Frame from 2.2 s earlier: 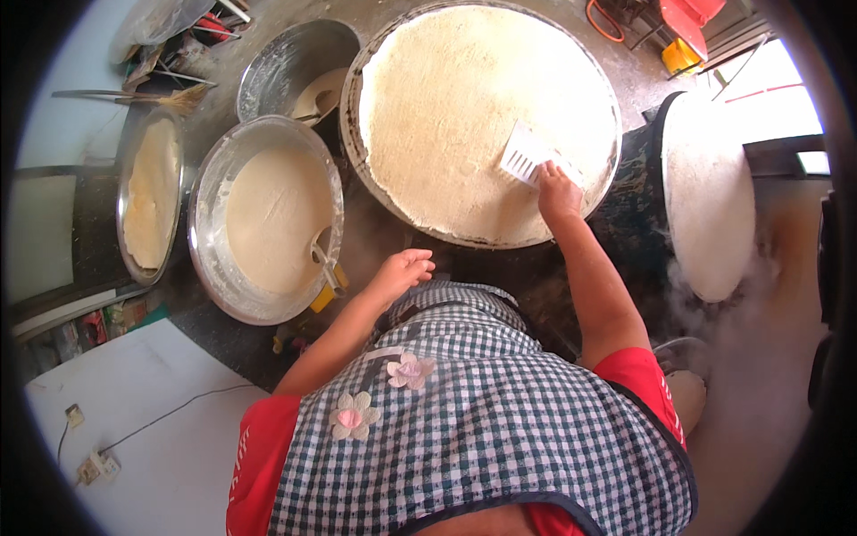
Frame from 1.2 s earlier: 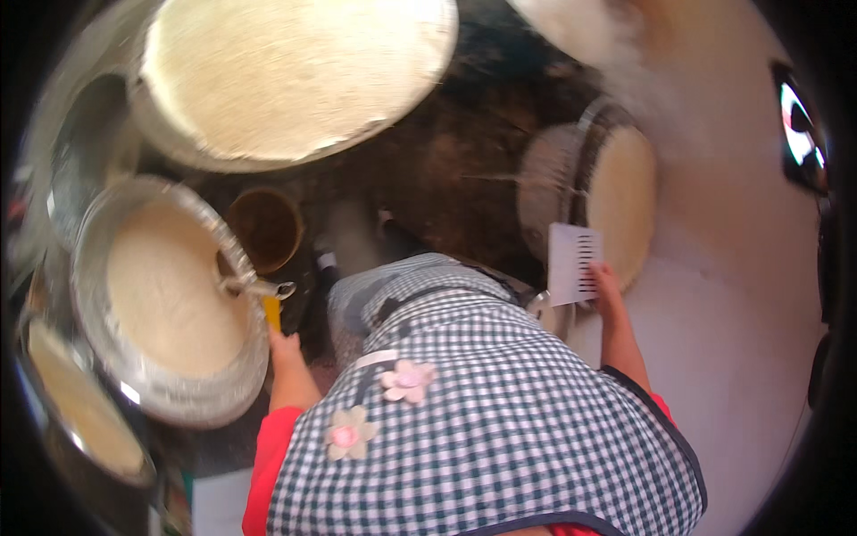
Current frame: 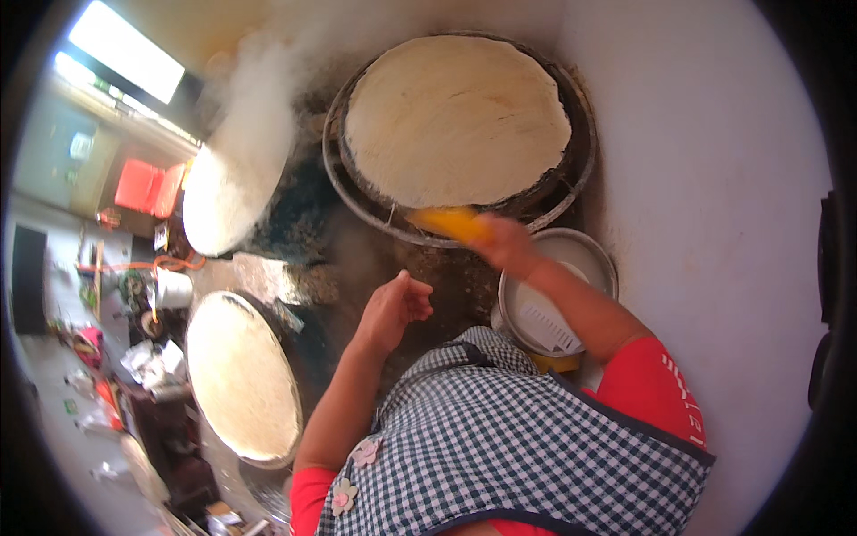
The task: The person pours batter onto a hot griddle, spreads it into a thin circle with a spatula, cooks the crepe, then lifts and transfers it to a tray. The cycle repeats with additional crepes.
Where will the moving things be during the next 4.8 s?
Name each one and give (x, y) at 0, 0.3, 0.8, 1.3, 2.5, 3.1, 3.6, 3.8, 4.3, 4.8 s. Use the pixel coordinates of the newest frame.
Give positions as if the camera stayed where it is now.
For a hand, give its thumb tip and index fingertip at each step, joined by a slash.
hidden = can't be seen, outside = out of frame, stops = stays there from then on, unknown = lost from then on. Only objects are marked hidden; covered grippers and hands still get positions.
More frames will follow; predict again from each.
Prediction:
yellow scraper with metal edge: (450, 224) (607, 173) (490, 221) (449, 252) (530, 36) (574, 76) (539, 23) (535, 13) (537, 43) (526, 42)
large crepe with golden-brown patch: (455, 121) (455, 121) (455, 121) (455, 121) (455, 121) (466, 147) (465, 139) (468, 145) (460, 161) (437, 156)
left hand: (403, 278)/(422, 292) (397, 310)/(409, 313) (362, 270)/(376, 271) (367, 258)/(381, 259) (359, 233)/(366, 235) (361, 233)/(368, 234) (446, 61)/(458, 38) (492, 44)/(508, 35) (475, 44)/(484, 45) (421, 34)/(431, 33)
right hand: (482, 243)/(483, 226) (602, 171)/(609, 168) (513, 224)/(532, 227) (512, 266)/(515, 260) (532, 55)/(543, 44) (590, 84)/(594, 83) (540, 63)/(536, 56) (541, 67)/(536, 59) (535, 91)/(536, 89) (531, 75)/(533, 72)

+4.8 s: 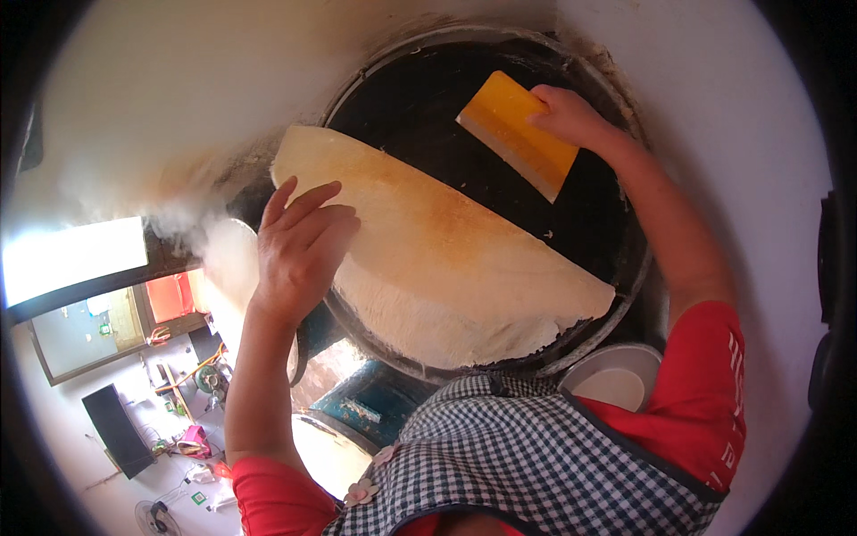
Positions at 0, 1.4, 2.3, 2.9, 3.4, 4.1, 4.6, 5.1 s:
yellow scraper with metal edge: (518, 133) (577, 294) (521, 339) (530, 325) (488, 278) (464, 332) (451, 377) (444, 433)
large crepe with golden-brown patch: (442, 248) (308, 527) (374, 405) (373, 397) (359, 454) (353, 535) outside outside
left hand: (337, 233)/(349, 223) (232, 531)/(227, 522) (333, 453)/(333, 431) (334, 448)/(325, 435) (277, 522)/(267, 509) outside outside outside
right hand: (533, 117)/(533, 102) (583, 293)/(580, 271) (526, 340)/(527, 319) (543, 325)/(541, 303) (496, 272)/(496, 252) (470, 329)/(466, 312) (444, 376)/(441, 370) (435, 439)/(429, 435)

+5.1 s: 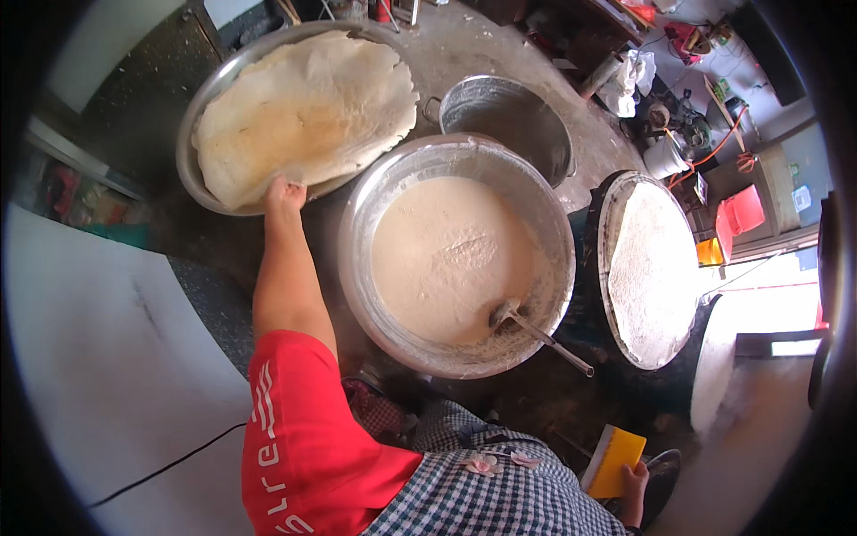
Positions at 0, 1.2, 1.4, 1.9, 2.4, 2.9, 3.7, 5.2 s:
yellow scraper with metal edge: (612, 462) (610, 440) (612, 437) (609, 442) (610, 447) (601, 465) (605, 491) (634, 522)
large crepe with golden-brown patch: (304, 118) (299, 109) (302, 109) (296, 101) (296, 117) (376, 118) stops
left hand: (280, 174)/(283, 167) (277, 170)/(275, 163) (285, 164)/(284, 162) (237, 141)/(230, 137) (338, 166)/(325, 162) (319, 184)/(305, 174) (584, 428)/(592, 415) (632, 450)/(628, 440)
right hand: (625, 468)/(627, 462) (624, 442)/(624, 440) (627, 440)/(628, 437) (621, 446)/(623, 441) (622, 451)/(625, 447) (611, 470)/(617, 466) (604, 500)/(606, 496) (627, 526)/(630, 523)

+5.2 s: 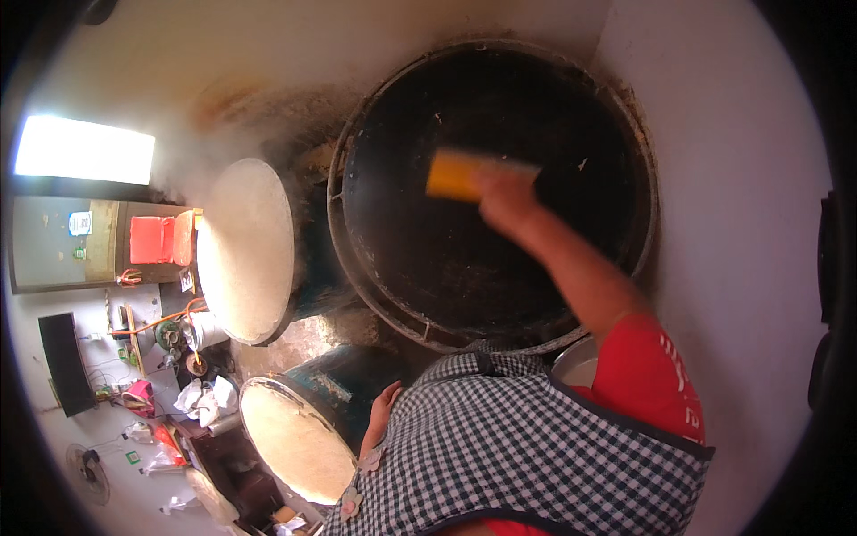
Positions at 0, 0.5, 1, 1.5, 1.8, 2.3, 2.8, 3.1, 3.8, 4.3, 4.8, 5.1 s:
yellow scraper with metal edge: (471, 177) (410, 225) (587, 79) (489, 234) (377, 371) (320, 363) (341, 384) (392, 457) (314, 350) (247, 360) (281, 472) (351, 506)
left hand: (400, 390)/(398, 384) (396, 399)/(395, 394) (418, 427)/(418, 422) (426, 433)/(426, 425) (444, 471)/(442, 464) (474, 478)/(476, 472) (454, 465)/(452, 461) (473, 487)/(472, 482) (488, 473)/(489, 467) (495, 463)/(498, 459) (494, 470)/(500, 462) (502, 470)/(507, 464)
right hand: (487, 189)/(479, 180) (422, 241)/(412, 236) (588, 101)/(597, 94) (514, 259)/(507, 235) (381, 373)/(376, 361) (308, 362)/(310, 353) (334, 383)/(334, 367) (390, 456)/(388, 441) (302, 344)/(306, 338) (239, 364)/(241, 353) (276, 470)/(271, 466) (345, 508)/(346, 508)

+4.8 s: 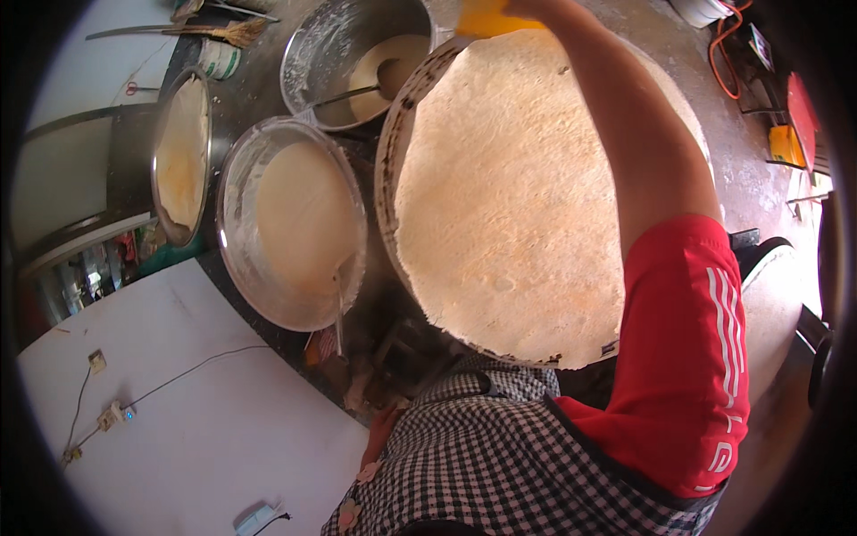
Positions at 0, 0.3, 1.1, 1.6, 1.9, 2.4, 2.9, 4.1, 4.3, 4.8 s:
yellow scraper with metal edge: (493, 17) (367, 190) (467, 408) (440, 378) (447, 393) (453, 417) (427, 413) (358, 408) (353, 409) (347, 410)
large pale round crepe: (529, 201) (529, 201) (529, 201) (529, 201) (564, 220) (615, 246) (409, 182) (193, 149) (206, 147) (209, 148)
left hand: (397, 413)/(399, 407) (389, 402)/(390, 396) (324, 334)/(332, 319) (411, 270)/(426, 256) (433, 273)/(435, 278) (403, 340)/(395, 306) (95, 256)/(104, 250) (178, 210)/(184, 205) (183, 204)/(188, 200) (186, 209)/(191, 204)
right hand: (505, 15)/(514, 2) (371, 169)/(365, 156) (502, 391)/(503, 383) (478, 351)/(476, 340) (479, 363)/(475, 350) (486, 409)/(487, 399) (463, 407)/(465, 396) (383, 423)/(393, 408) (375, 426)/(386, 412) (366, 431)/(377, 419)

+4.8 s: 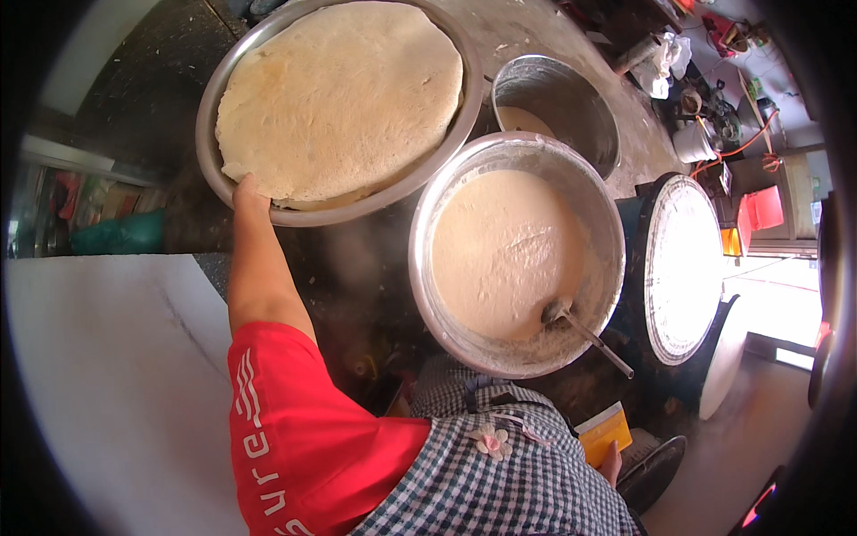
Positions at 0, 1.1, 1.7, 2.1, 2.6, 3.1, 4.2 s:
yellow scraper with metal edge: (603, 434) (675, 340) (598, 373) (530, 361) stops
long-handled metal ladle: (585, 334) (585, 334) (535, 316) (509, 313) (493, 312) (503, 313) (515, 295)
left hand: (251, 166)/(252, 164) (601, 345)/(596, 352) (535, 330)/(532, 330) (501, 329)/(496, 331) (477, 330)/(474, 330) (491, 332)/(490, 331) (496, 316)/(495, 302)
right hand: (619, 443)/(606, 437) (674, 338)/(678, 335) (579, 369)/(578, 365) (504, 351)/(500, 346) (512, 399)/(514, 388) (554, 507)/(560, 510) outside

